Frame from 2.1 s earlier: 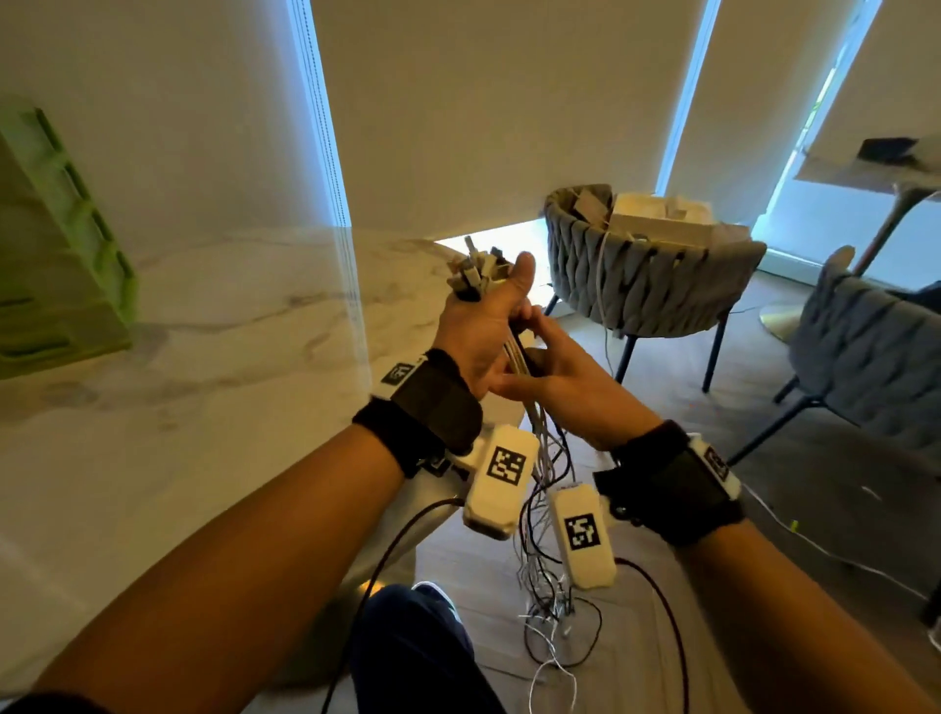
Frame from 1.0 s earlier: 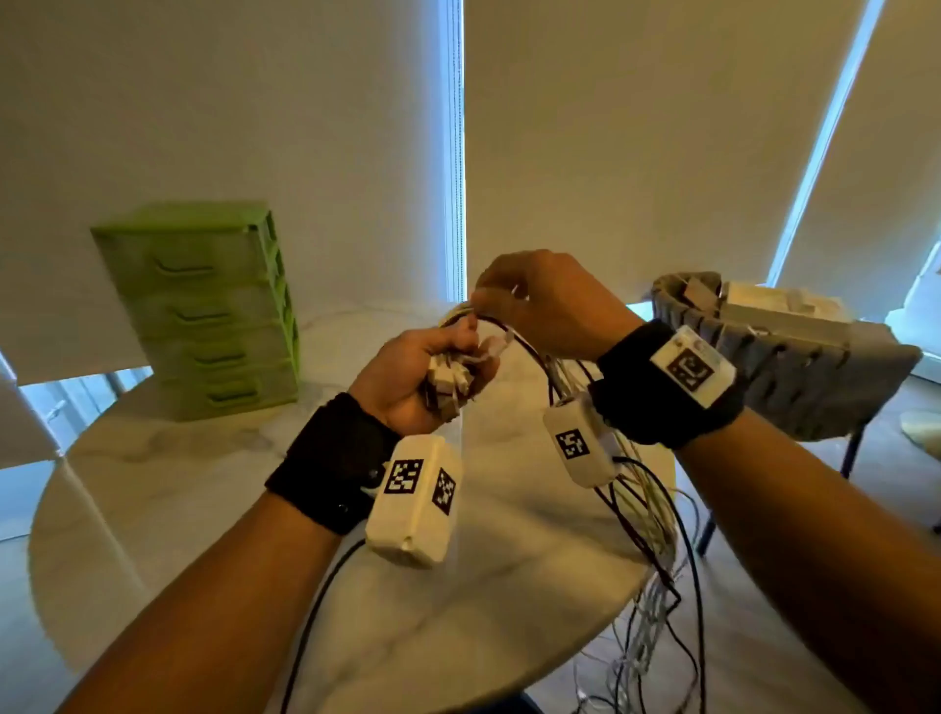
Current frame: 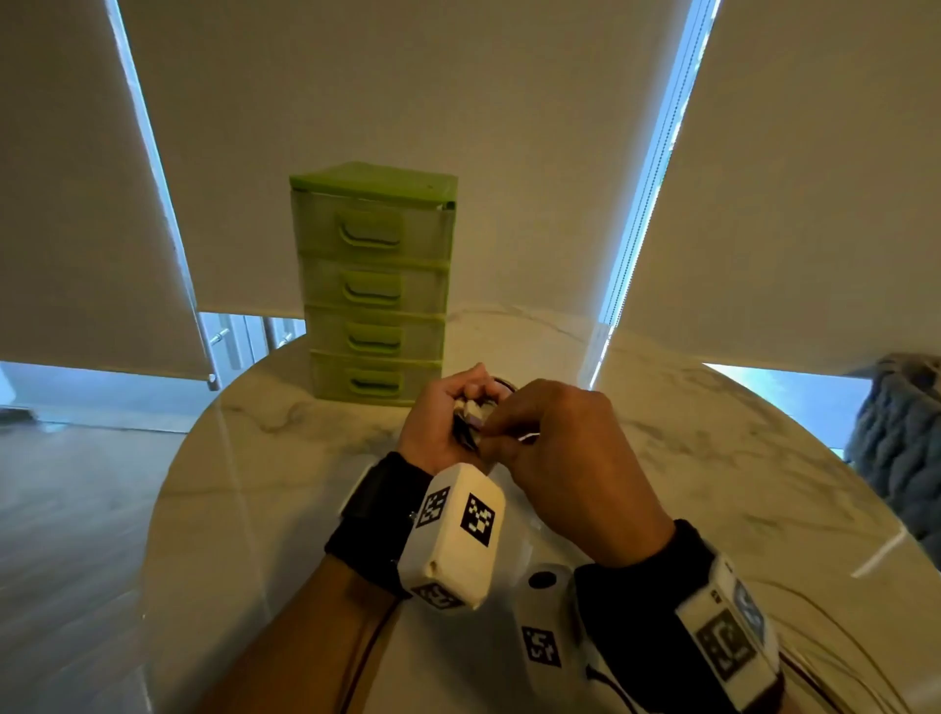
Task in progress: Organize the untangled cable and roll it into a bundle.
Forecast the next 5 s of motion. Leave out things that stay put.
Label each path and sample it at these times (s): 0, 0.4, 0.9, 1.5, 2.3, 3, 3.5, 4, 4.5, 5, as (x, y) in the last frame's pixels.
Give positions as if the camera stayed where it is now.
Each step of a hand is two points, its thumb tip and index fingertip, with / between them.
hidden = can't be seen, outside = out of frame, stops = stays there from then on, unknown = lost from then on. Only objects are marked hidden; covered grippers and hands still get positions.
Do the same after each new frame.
bundle of black and white cables: (470, 420) (486, 430) (502, 429) (493, 435) (494, 438) (491, 415) (544, 440) (540, 454) (515, 425) (521, 452)
left hand: (490, 367)/(480, 390) (509, 374)/(494, 396) (521, 383)/(516, 409) (512, 374)/(505, 401) (494, 367)/(544, 406) (477, 370)/(505, 395) (518, 368)/(545, 394) (521, 381)/(570, 399) (509, 392)/(539, 412) (557, 370)/(551, 413)
right hand: (483, 436)/(470, 439) (505, 429)/(487, 418) (485, 456)/(508, 420) (486, 463)/(492, 414) (507, 451)/(495, 399) (494, 437)/(493, 382) (565, 372)/(536, 349) (511, 415)/(509, 409) (507, 428)/(505, 418) (531, 345)/(543, 427)

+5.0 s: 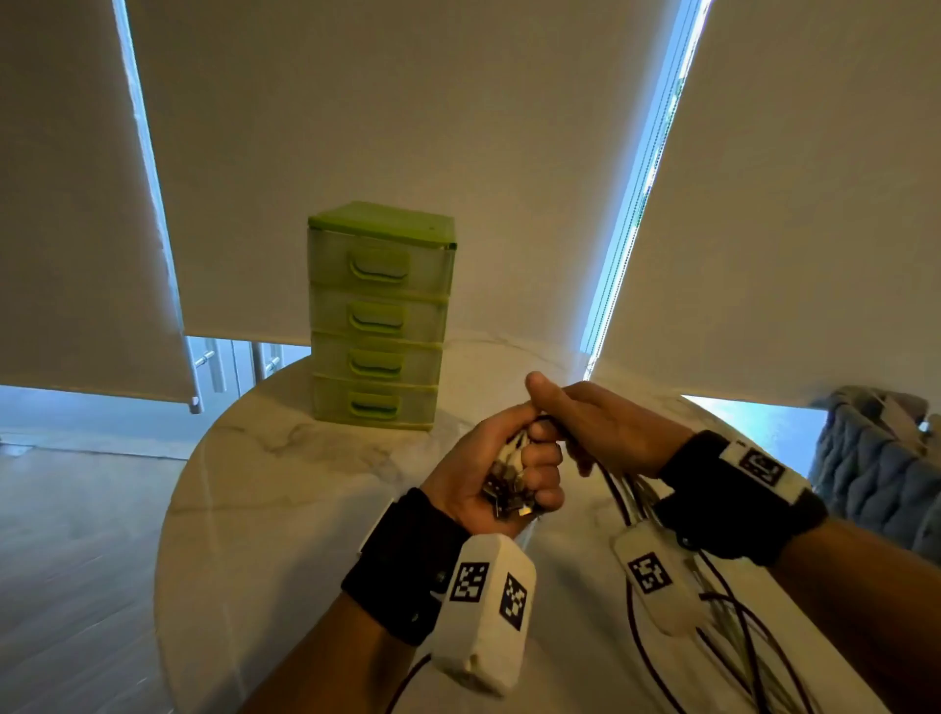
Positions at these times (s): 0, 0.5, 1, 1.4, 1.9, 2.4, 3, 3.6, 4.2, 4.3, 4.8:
bundle of black and white cables: (518, 468) (537, 469) (546, 460) (540, 478) (580, 528) (586, 496) (591, 517) (599, 492) (582, 479) (570, 474) (549, 475)
left hand: (549, 396)/(544, 433) (589, 441)/(603, 434) (555, 435)/(579, 407) (514, 425)/(546, 389) (594, 520)/(611, 512) (578, 408)/(603, 494) (630, 494)/(641, 500) (601, 459)/(601, 478) (576, 444)/(611, 426) (571, 426)/(601, 398) (524, 401)/(550, 385)
right hand: (528, 374)/(536, 446) (556, 358)/(582, 433) (601, 478)/(594, 516) (617, 589)/(627, 620) (607, 554)/(591, 540) (574, 451)/(586, 455) (565, 417)/(577, 469) (573, 392)/(586, 459) (612, 391)/(581, 457) (613, 435)/(585, 473) (616, 632)/(644, 659)

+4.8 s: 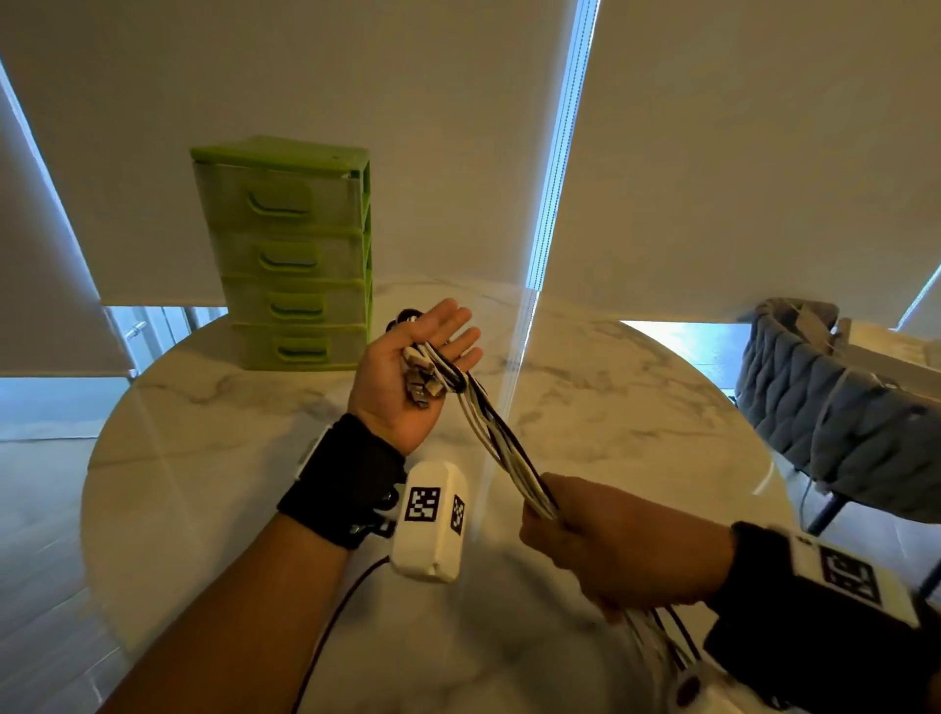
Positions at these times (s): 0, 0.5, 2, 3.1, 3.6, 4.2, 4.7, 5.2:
bundle of black and white cables: (456, 386) (489, 409) (501, 398) (463, 394) (491, 432) (524, 437) (513, 429) (531, 416)
left hand: (432, 321)/(459, 306) (512, 356)/(532, 387) (516, 371)/(548, 362) (469, 344)/(492, 317) (521, 404)/(522, 429) (492, 331)/(580, 441) (516, 404)/(557, 406) (520, 389)/(544, 393)
right hand: (515, 510)/(540, 529) (487, 376)/(487, 381) (478, 265)/(514, 354) (488, 511)/(505, 522) (507, 471)/(489, 445) (474, 391)/(487, 370) (464, 293)/(471, 366) (471, 284)/(519, 354)

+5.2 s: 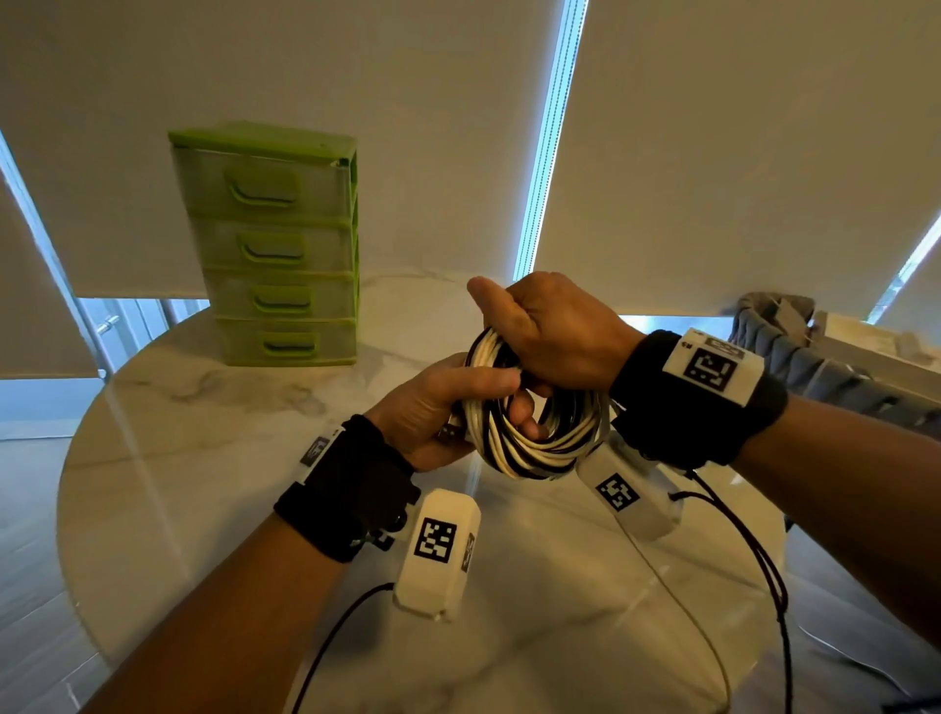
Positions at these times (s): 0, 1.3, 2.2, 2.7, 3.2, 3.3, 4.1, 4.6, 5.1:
bundle of black and white cables: (532, 412) (468, 364) (467, 396) (484, 395) (440, 386) (429, 378) (467, 400) (501, 406) (475, 387)
left hand: (523, 385)/(544, 388) (439, 315)/(489, 300) (483, 323)/(514, 353) (498, 381)/(529, 356) (449, 358)/(479, 352) (429, 345)/(469, 338) (471, 362)/(504, 359) (510, 367)/(541, 364) (475, 342)/(507, 342)
right hand: (469, 277)/(518, 349) (531, 343)/(471, 391) (450, 323)/(466, 317) (447, 319)/(470, 309) (578, 327)/(606, 337) (599, 338)/(612, 341) (545, 409)/(567, 357) (700, 410)/(695, 427) (820, 365)/(808, 395)

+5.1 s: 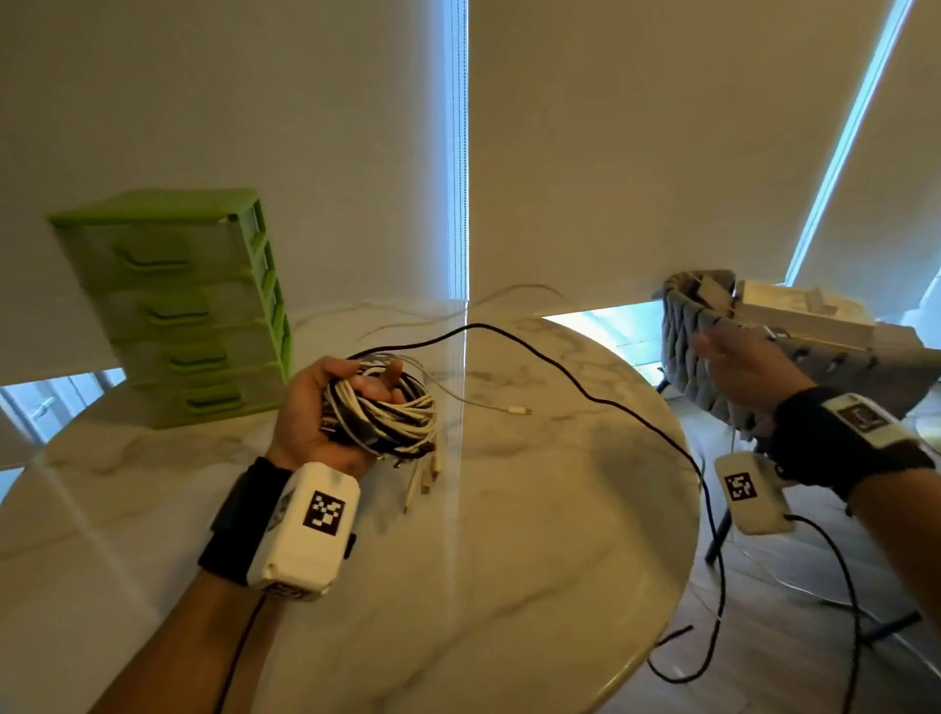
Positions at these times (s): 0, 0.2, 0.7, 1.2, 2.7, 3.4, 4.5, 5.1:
bundle of black and white cables: (382, 409) (399, 418) (380, 421) (366, 402) (320, 388) (345, 405) (377, 434) (341, 403)
left hand: (354, 370)/(400, 363) (380, 379)/(419, 373) (386, 398)/(398, 391) (353, 371)/(425, 362) (270, 348)/(295, 350) (364, 356)/(373, 374) (359, 414)/(418, 398) (296, 377)/(347, 361)
right hand: (695, 336)/(692, 364) (513, 336)/(507, 291) (414, 335)/(405, 290) (389, 347)/(375, 338) (381, 399)/(365, 398) (336, 390)/(341, 383) (332, 347)/(379, 372) (411, 346)/(409, 372)

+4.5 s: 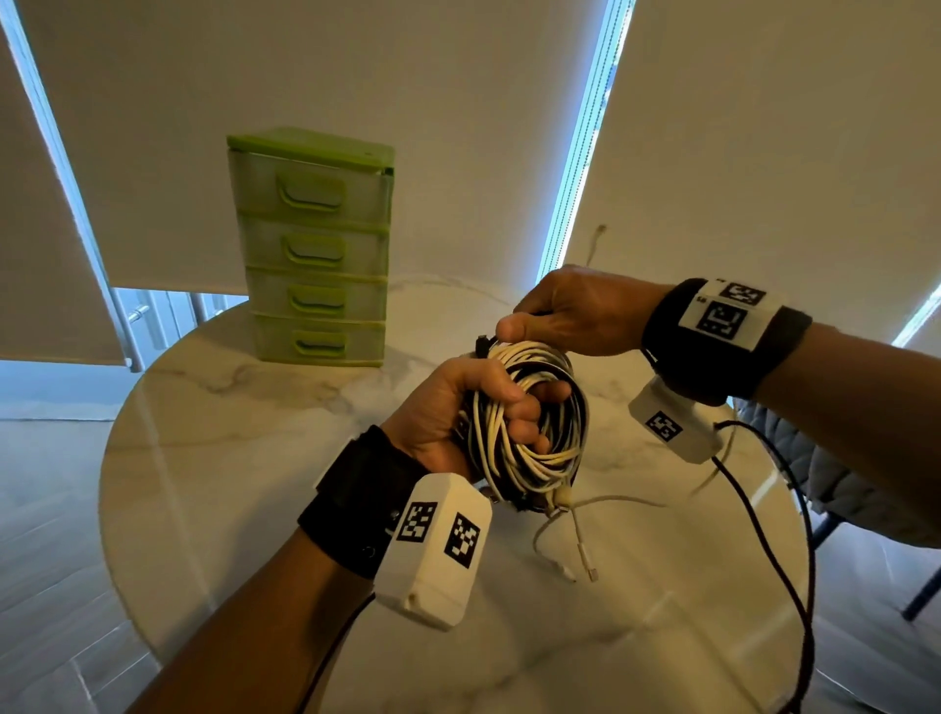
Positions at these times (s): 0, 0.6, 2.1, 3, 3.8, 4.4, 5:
bundle of black and white cables: (523, 424) (481, 381) (469, 368) (517, 437) (487, 412) (402, 354) (474, 399)
left hand: (530, 401)/(574, 397) (465, 348)/(503, 342) (500, 348)/(497, 351) (519, 415)/(561, 413) (480, 370)/(520, 378) (401, 323)/(437, 334) (477, 364)/(486, 367)
right hand: (494, 324)/(522, 359) (554, 339)/(544, 365) (504, 467)/(517, 478) (494, 360)/(445, 323) (533, 367)/(503, 356) (546, 379)/(543, 390) (565, 324)/(597, 158)

